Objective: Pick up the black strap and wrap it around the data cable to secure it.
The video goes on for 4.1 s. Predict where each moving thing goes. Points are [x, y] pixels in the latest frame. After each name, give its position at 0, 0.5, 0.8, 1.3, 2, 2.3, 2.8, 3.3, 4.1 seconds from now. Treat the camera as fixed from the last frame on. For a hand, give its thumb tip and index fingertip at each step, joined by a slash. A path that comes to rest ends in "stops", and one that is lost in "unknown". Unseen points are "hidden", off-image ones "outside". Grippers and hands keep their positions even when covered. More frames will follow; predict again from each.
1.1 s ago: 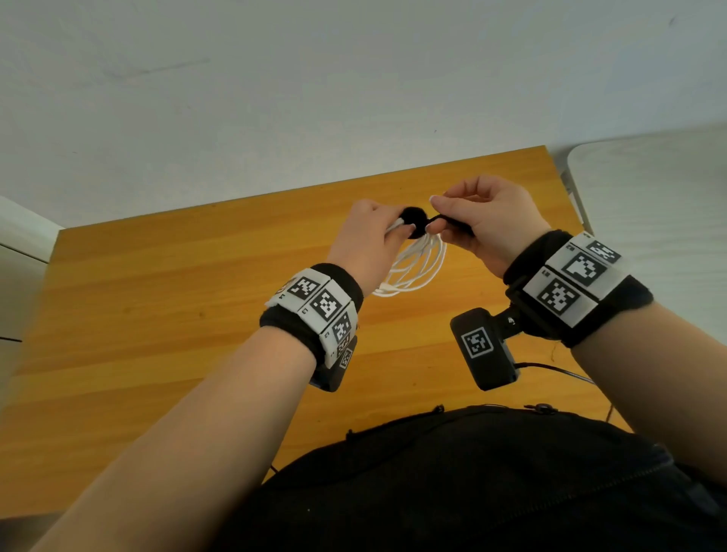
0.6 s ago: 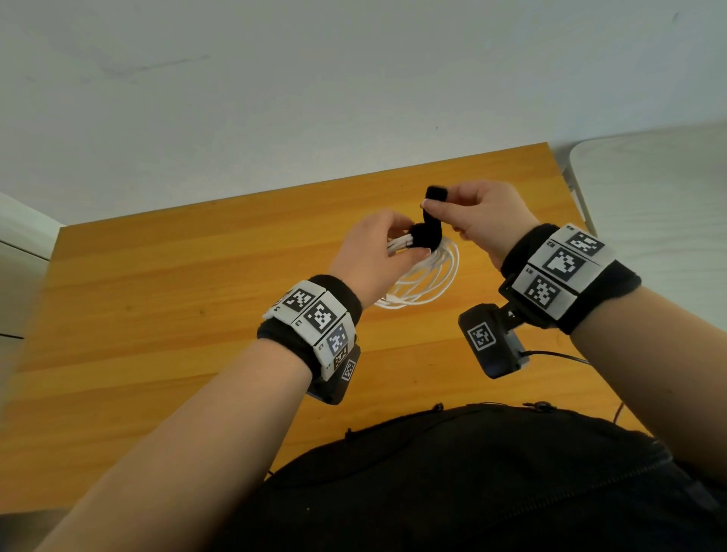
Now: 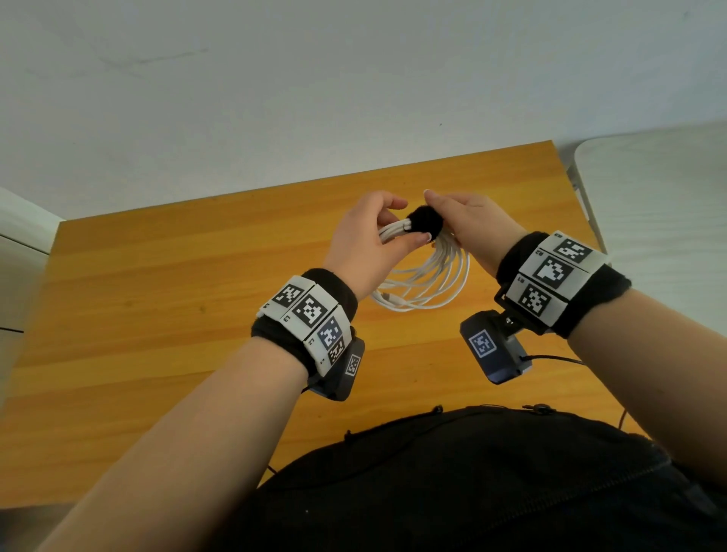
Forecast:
coiled white data cable: [423, 266] [374, 255] [355, 220] [347, 217] [339, 226] [342, 224] [343, 208] [331, 211] [333, 225]
black strap: [425, 222] [360, 209] [317, 189] [305, 192] [306, 205] [309, 201] [320, 186] [312, 190] [319, 202]
left hand: [427, 230]/[410, 202] [359, 206]/[354, 203] [317, 193]/[320, 196] [306, 194]/[309, 207] [305, 205]/[311, 218] [310, 205]/[312, 211] [326, 220]/[329, 230] [317, 227]/[318, 226] [318, 227]/[303, 233]
right hand: [422, 191]/[412, 222] [386, 211]/[380, 231] [403, 196]/[386, 212] [387, 230]/[381, 232] [378, 211]/[367, 235] [355, 234]/[361, 241] [360, 226]/[355, 218] [344, 226]/[351, 228] [347, 232]/[367, 233]

